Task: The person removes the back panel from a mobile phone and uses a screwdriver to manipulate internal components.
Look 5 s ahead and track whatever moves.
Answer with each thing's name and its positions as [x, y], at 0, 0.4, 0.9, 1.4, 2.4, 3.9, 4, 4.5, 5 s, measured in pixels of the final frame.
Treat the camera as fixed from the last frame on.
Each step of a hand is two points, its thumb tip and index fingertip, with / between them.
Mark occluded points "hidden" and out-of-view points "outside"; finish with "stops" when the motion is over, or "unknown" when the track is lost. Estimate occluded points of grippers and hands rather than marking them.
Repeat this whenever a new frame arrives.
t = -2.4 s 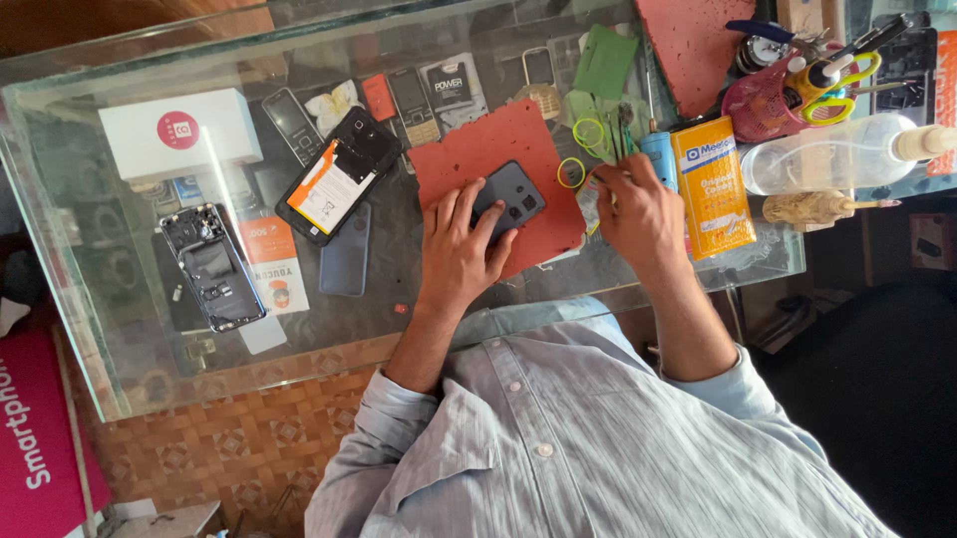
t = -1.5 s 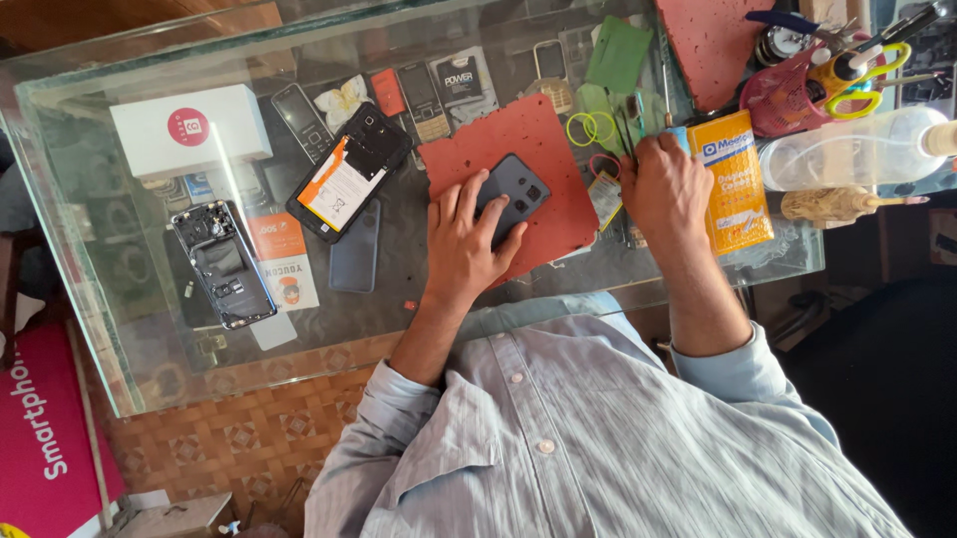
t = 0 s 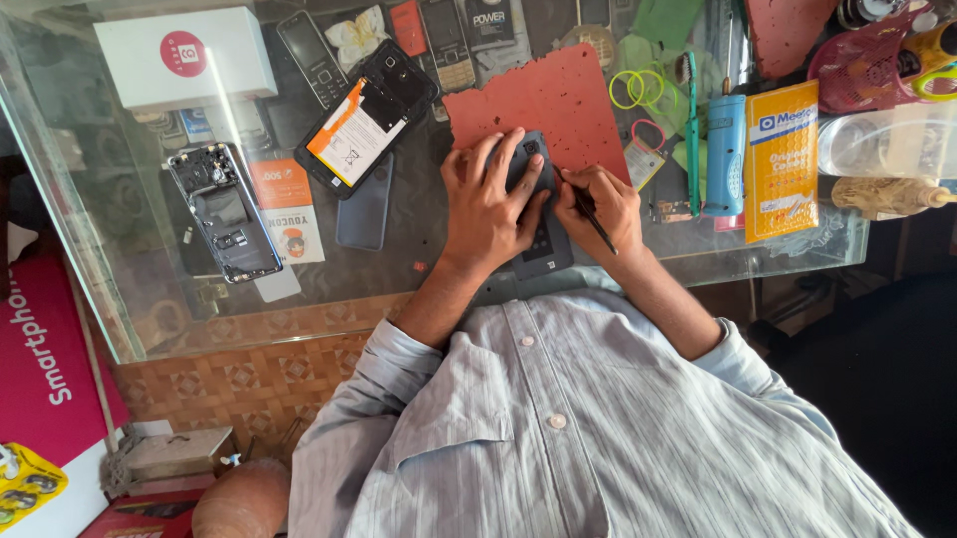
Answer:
black tweezers: [592, 220] [590, 219] [588, 218] [589, 219] [580, 193] [581, 190] [582, 192] [589, 212] [589, 212]
right hand: [565, 183]/[571, 176] [562, 182]/[569, 177] [562, 182]/[570, 178] [561, 183]/[573, 184] [550, 161]/[560, 154] [552, 156]/[562, 153] [554, 163]/[564, 158] [561, 181]/[570, 178] [559, 177]/[572, 178]

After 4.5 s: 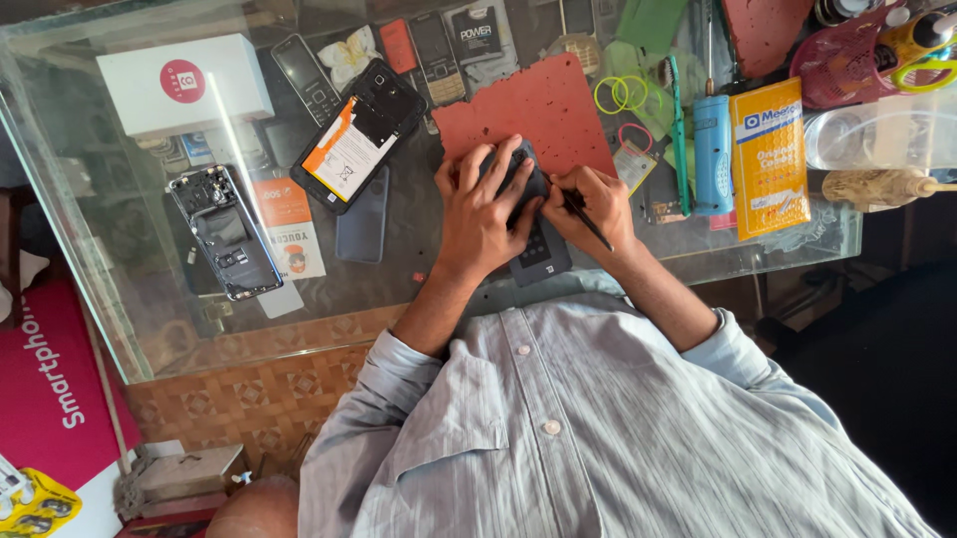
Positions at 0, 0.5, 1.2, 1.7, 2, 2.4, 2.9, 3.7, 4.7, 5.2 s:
left hand: [534, 200]/[525, 166] [533, 201]/[525, 166] [534, 201]/[493, 132] [533, 200]/[499, 136] stops

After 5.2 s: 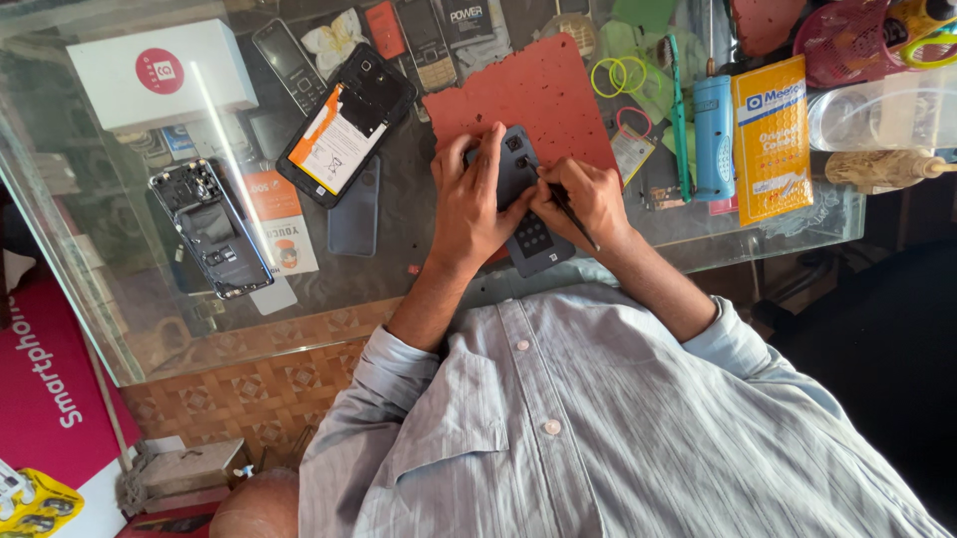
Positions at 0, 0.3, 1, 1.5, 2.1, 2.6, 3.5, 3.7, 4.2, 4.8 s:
blue-grey phone back panel: [526, 202] [524, 202] [524, 203] [524, 202] [526, 202] [529, 177] [518, 172] stops
black tweezers: [570, 214] [572, 215] [576, 218] [575, 221] [575, 210] [605, 205] [597, 221] [601, 217] [606, 215] [597, 216]
left hand: [532, 189]/[496, 124] [531, 187]/[495, 124] [533, 188]/[497, 125] [532, 188]/[495, 125] [534, 188]/[497, 123] [542, 213]/[530, 162] [541, 205]/[543, 180] stops
right hand: [540, 180]/[554, 178] [542, 179]/[556, 181] [544, 182]/[558, 184] [543, 187]/[557, 186] [547, 180]/[560, 179] [574, 179]/[581, 174] [568, 186]/[578, 189] stops

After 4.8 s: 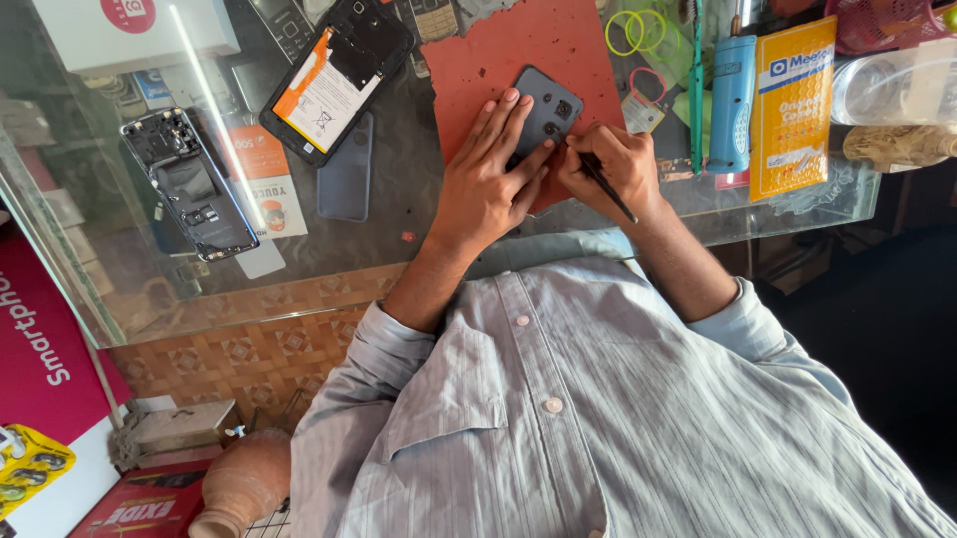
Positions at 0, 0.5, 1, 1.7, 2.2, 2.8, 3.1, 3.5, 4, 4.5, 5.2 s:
blue-grey phone back panel: [525, 131] [523, 131] [524, 130] [523, 131] [523, 132] [522, 131] [522, 130] [515, 137] [519, 141] [523, 171] [526, 170]
black tweezers: [603, 182] [605, 185] [597, 179] [605, 184] [606, 184] [616, 183] [612, 183] [632, 170] [649, 157] [603, 172] [601, 182]
left hand: [542, 167]/[550, 143] [541, 167]/[549, 145] [542, 165]/[550, 141] [542, 166]/[550, 146] [542, 168]/[548, 148] [543, 166]/[548, 146] [542, 154]/[546, 140] [555, 145]/[567, 118] [539, 101]/[496, 68] [534, 117]/[515, 89] [532, 115]/[515, 89]
right hand: [571, 150]/[582, 146] [574, 149]/[583, 147] [567, 138]/[578, 140] [573, 149]/[587, 152] [576, 148]/[588, 149] [576, 151]/[592, 158] [578, 151]/[595, 158] [590, 147]/[599, 147] [617, 127]/[616, 127] [573, 148]/[581, 138] [570, 151]/[580, 146]

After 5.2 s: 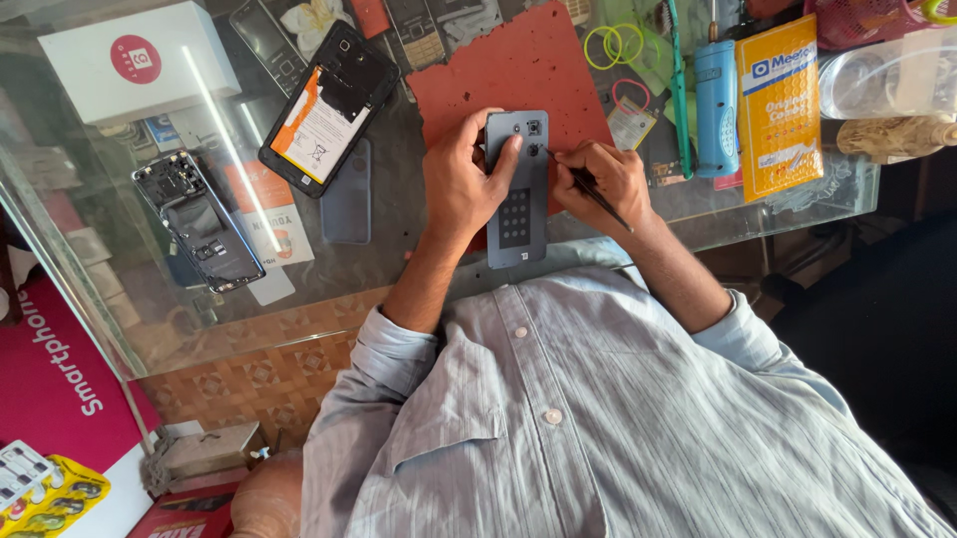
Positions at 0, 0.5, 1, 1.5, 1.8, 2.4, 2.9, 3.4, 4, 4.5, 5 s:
blue-grey phone back panel: [517, 190] [516, 188] [517, 189] [517, 190] [517, 189] [517, 191] [508, 168] [502, 142] [508, 149] stops
black tweezers: [594, 196] [596, 194] [592, 195] [593, 194] [596, 195] [592, 192] [604, 195] [639, 199] [623, 199] stops
left hand: [519, 137]/[501, 113] [518, 135]/[501, 113] [515, 136]/[500, 114] [516, 137]/[501, 115] [518, 136]/[502, 114] [519, 138]/[501, 114] [490, 117]/[467, 99] [483, 162]/[422, 129] [553, 172]/[553, 137] stops
right hand: [561, 167]/[570, 162] [558, 163]/[568, 161] [557, 166]/[568, 162] [560, 163]/[570, 162] [559, 165]/[568, 162] [557, 166]/[567, 164] [566, 168]/[575, 166] [608, 165]/[614, 164] [597, 167]/[605, 165] stops

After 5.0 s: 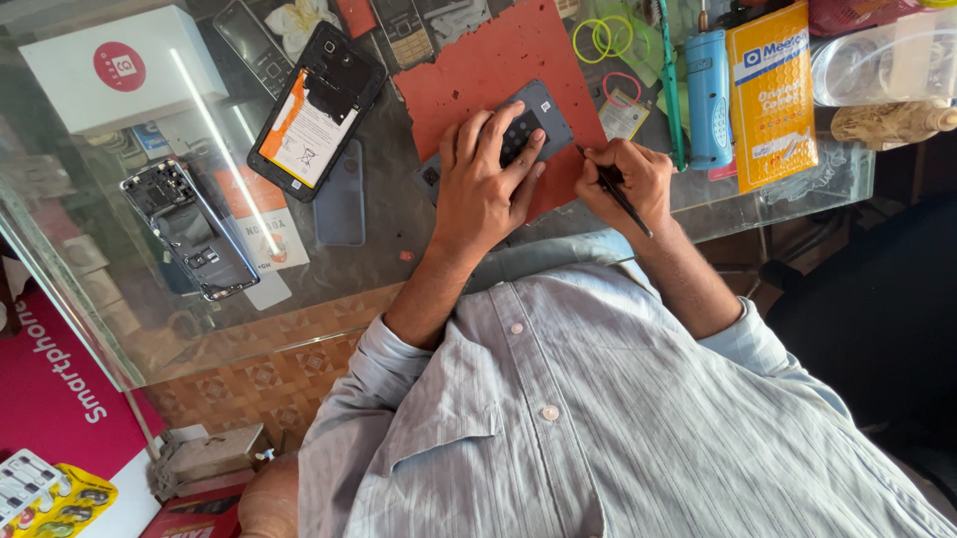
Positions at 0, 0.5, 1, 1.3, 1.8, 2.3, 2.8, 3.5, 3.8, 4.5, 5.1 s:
blue-grey phone back panel: [498, 143] [497, 143] [494, 144] [495, 144] [494, 147] [494, 148] [495, 148] [496, 150] [491, 145] [483, 147] [491, 169]
black tweezers: [618, 194] [620, 189] [619, 186] [617, 187] [623, 131] [601, 128] [596, 132] [601, 136] [593, 137] [587, 136] [597, 137]
red work mat: [504, 127] [504, 127] [504, 127] [504, 127] [504, 127] [504, 127] [504, 127] [504, 127] [504, 127] [504, 127] [483, 133]
left hand: [540, 165]/[542, 135] [539, 163]/[542, 134] [538, 164]/[541, 134] [536, 164]/[539, 134] [541, 168]/[541, 136] [541, 164]/[541, 130] [540, 165]/[542, 131] [542, 163]/[544, 131] [538, 164]/[540, 134] [531, 161]/[531, 128] [520, 145]/[481, 60]
right hand: [591, 159]/[600, 161] [590, 157]/[599, 155] [589, 156]/[596, 155] [587, 155]/[594, 155] [584, 101]/[592, 98] [563, 99]/[570, 89] [559, 101]/[566, 91] [561, 100]/[570, 93] [556, 102]/[565, 94] [549, 96]/[561, 92] [562, 95]/[559, 91]

